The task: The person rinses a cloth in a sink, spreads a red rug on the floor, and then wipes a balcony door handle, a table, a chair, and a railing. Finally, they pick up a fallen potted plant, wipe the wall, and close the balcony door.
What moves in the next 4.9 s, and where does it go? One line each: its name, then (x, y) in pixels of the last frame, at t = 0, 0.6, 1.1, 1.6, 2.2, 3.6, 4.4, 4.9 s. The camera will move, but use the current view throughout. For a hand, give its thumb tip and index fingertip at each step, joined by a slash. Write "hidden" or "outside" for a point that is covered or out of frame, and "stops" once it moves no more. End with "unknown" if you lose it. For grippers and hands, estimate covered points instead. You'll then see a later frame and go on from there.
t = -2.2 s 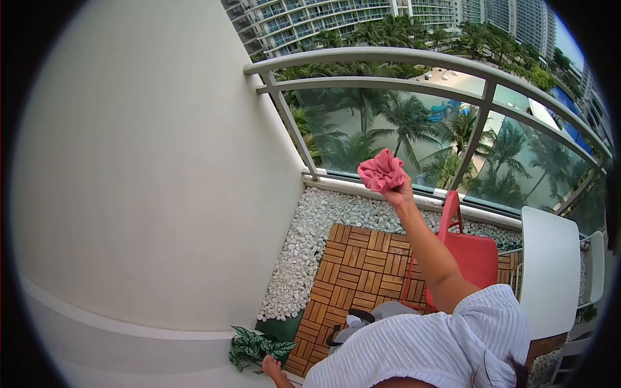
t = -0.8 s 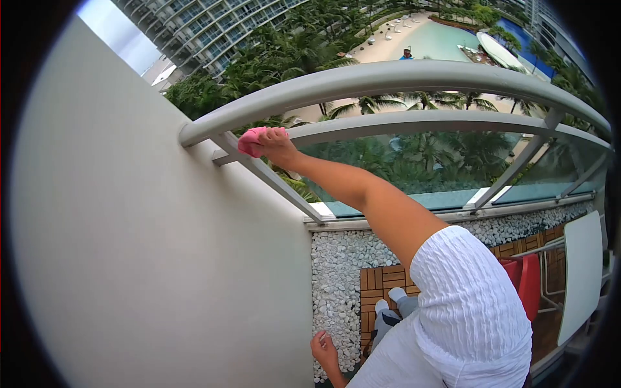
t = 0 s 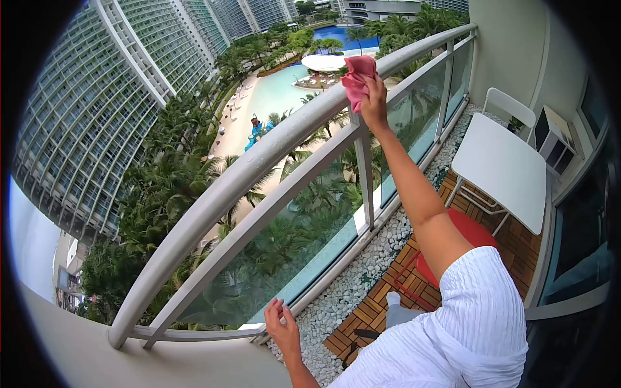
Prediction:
pink cloth: (358, 80) (377, 63) (429, 40) (416, 73) (374, 128) outside outside outside
left hand: (285, 306)/(283, 301) (336, 118)/(312, 91) (329, 105)/(319, 89) (330, 113)/(311, 95) (348, 190)/(340, 175) outside outside outside
right hand: (363, 89)/(362, 72) (382, 54)/(381, 54) (435, 38)/(438, 41) (410, 72)/(411, 73) (377, 107)/(373, 111) outside outside outside

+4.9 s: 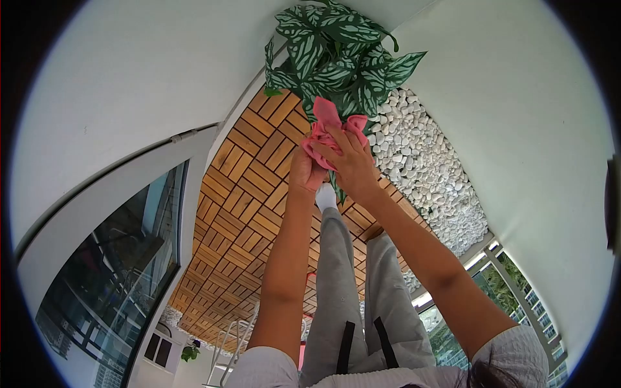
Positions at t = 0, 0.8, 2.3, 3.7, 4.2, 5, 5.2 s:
pink cloth: (330, 131) outside (351, 112) (426, 105) (403, 50) (463, 57) (416, 5)
left hand: (314, 128)/(325, 124) (290, 25)/(298, 16) (319, 67)/(337, 72) (346, 129)/(343, 118) (391, 81)/(383, 63) outside (347, 3)/(329, 6)
right hand: (339, 162)/(316, 142) outside (361, 121)/(351, 94) (436, 107)/(438, 89) (408, 60)/(406, 43) (471, 77)/(476, 44) (423, 15)/outside

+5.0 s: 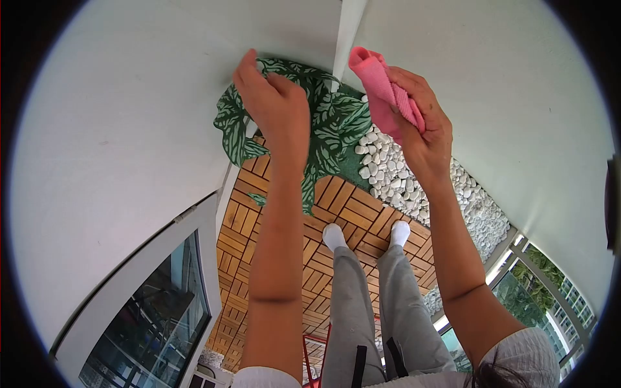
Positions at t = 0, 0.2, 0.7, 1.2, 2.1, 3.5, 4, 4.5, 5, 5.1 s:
pink cloth: (384, 93) (294, 68) (270, 75) (348, 111) (174, 168) outside outside outside outside outside
white-framed glass door: (150, 315) (150, 315) (150, 315) (150, 315) (150, 315) (150, 315) (150, 315) (150, 315) (43, 266) (38, 254)
left hand: (270, 66)/(257, 53) (278, 60)/(264, 68) (233, 80)/(249, 69) (208, 63)/(208, 65) (221, 149)/(220, 139) outside/(267, 378) outside outside outside outside
right hand: (407, 111)/(391, 71) (311, 73)/(288, 43) (273, 93)/(258, 81) (361, 116)/(339, 88) (190, 164)/(160, 158) outside outside outside outside outside

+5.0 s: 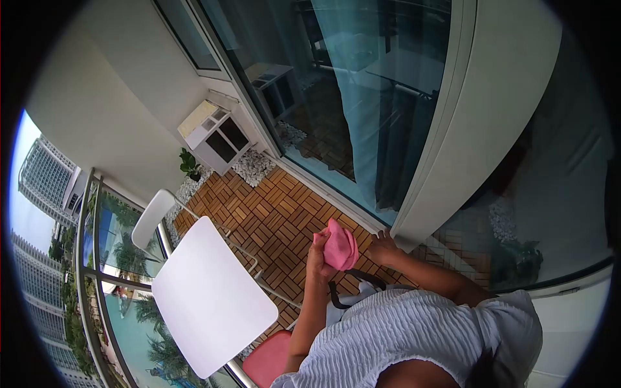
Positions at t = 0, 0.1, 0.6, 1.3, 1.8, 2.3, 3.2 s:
pink cloth: (340, 245) (335, 230) (361, 187) (424, 215) (488, 239) (525, 247) (538, 182)
white-framed glass door: (539, 194) (543, 198) (524, 291) (484, 375) (511, 357) (528, 334) (545, 251)
left hand: (328, 231)/(332, 226) (325, 215)/(330, 211) (367, 172)/(373, 172) (437, 209)/(442, 211) (498, 234)/(502, 236) (532, 246)/(536, 249) (543, 187)/(545, 193)
right hand: (376, 252)/(376, 248) (382, 252)/(384, 250) (375, 256)/(379, 256) (456, 291)/(468, 293) (440, 375)/(441, 359) (436, 378)/outside (448, 170)/(455, 172)

